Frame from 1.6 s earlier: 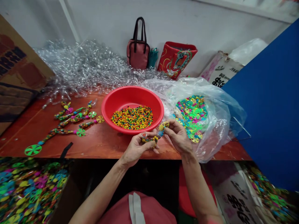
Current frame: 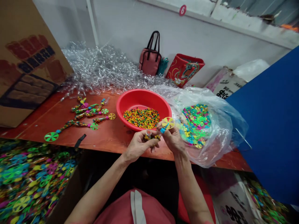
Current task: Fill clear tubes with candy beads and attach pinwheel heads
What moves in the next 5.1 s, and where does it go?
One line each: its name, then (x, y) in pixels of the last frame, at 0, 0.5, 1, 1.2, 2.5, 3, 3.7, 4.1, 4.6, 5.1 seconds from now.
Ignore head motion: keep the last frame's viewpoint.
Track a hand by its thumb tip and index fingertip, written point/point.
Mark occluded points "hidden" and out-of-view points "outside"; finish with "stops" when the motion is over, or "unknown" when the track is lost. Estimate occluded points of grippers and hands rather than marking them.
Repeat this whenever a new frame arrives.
candy tube with yellow pinwheel and blue cap: (160, 132) (155, 131) (154, 131) (154, 132) (112, 125) (106, 127) stops
clear tube filled with candy beads: (147, 138) (143, 136) (141, 137) (141, 137) (92, 146) (125, 143) (153, 150) (151, 149) (145, 149) (135, 146)
blue pinwheel head with yellow cap: hidden hidden hidden hidden hidden hidden hidden (199, 126) (152, 139) (144, 139)
left hand: (161, 140)/(160, 135) (156, 139)/(155, 135) (154, 138)/(154, 134) (153, 140)/(154, 137) (100, 139)/(99, 136) (125, 139)/(129, 133) (156, 149)/(157, 148) (153, 148)/(155, 148) (148, 151)/(151, 143) (138, 146)/(142, 140)
right hand: (162, 129)/(159, 130) (156, 128)/(152, 128) (156, 131)/(152, 128) (160, 131)/(150, 132) (105, 124)/(106, 123) (177, 139)/(175, 138) (200, 130)/(199, 135) (197, 125)/(198, 127) (152, 141)/(152, 139) (141, 141)/(141, 138)

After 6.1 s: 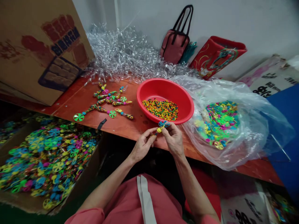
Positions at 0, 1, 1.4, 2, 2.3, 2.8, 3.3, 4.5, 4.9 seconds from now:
clear tube filled with candy beads: (153, 134) (151, 138) (148, 141) (117, 153) (108, 151) (109, 146) hidden hidden hidden
blue pinwheel head with yellow cap: (163, 125) (165, 130) (160, 132) (127, 139) (117, 142) (118, 136) hidden hidden hidden
left hand: (156, 135)/(158, 129) (157, 140)/(157, 137) (152, 137)/(155, 144) (118, 158)/(129, 152) (118, 151)/(117, 147) (117, 145)/(121, 144) (74, 121)/(70, 112) (58, 125)/(63, 123) (109, 99)/(109, 94)
right hand: (160, 127)/(160, 126) (157, 133)/(154, 133) (153, 135)/(150, 133) (122, 146)/(121, 144) (112, 147)/(110, 142) (112, 143)/(110, 142) (107, 122)/(107, 113) (82, 120)/(82, 115) (118, 99)/(119, 96)

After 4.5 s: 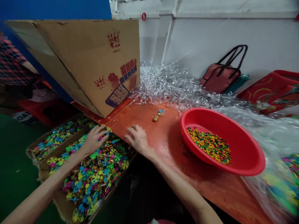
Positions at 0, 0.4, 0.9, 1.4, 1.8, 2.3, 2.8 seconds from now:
candy tube with blue pinwheel: (158, 115) (162, 116) (143, 145) hidden hidden hidden hidden
left hand: (107, 135)/(109, 133) (148, 119)/(148, 114) (154, 114)/(155, 115) unknown
right hand: (126, 135)/(126, 130) (156, 120)/(157, 117) (139, 164)/(138, 155) (138, 199)/(134, 192) (152, 192)/(148, 190) (124, 174)/(121, 172) (150, 191)/(147, 189)

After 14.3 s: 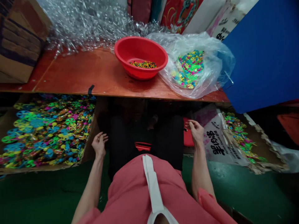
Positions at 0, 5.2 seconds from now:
left hand: (104, 132)/(104, 132) (154, 124)/(150, 126)

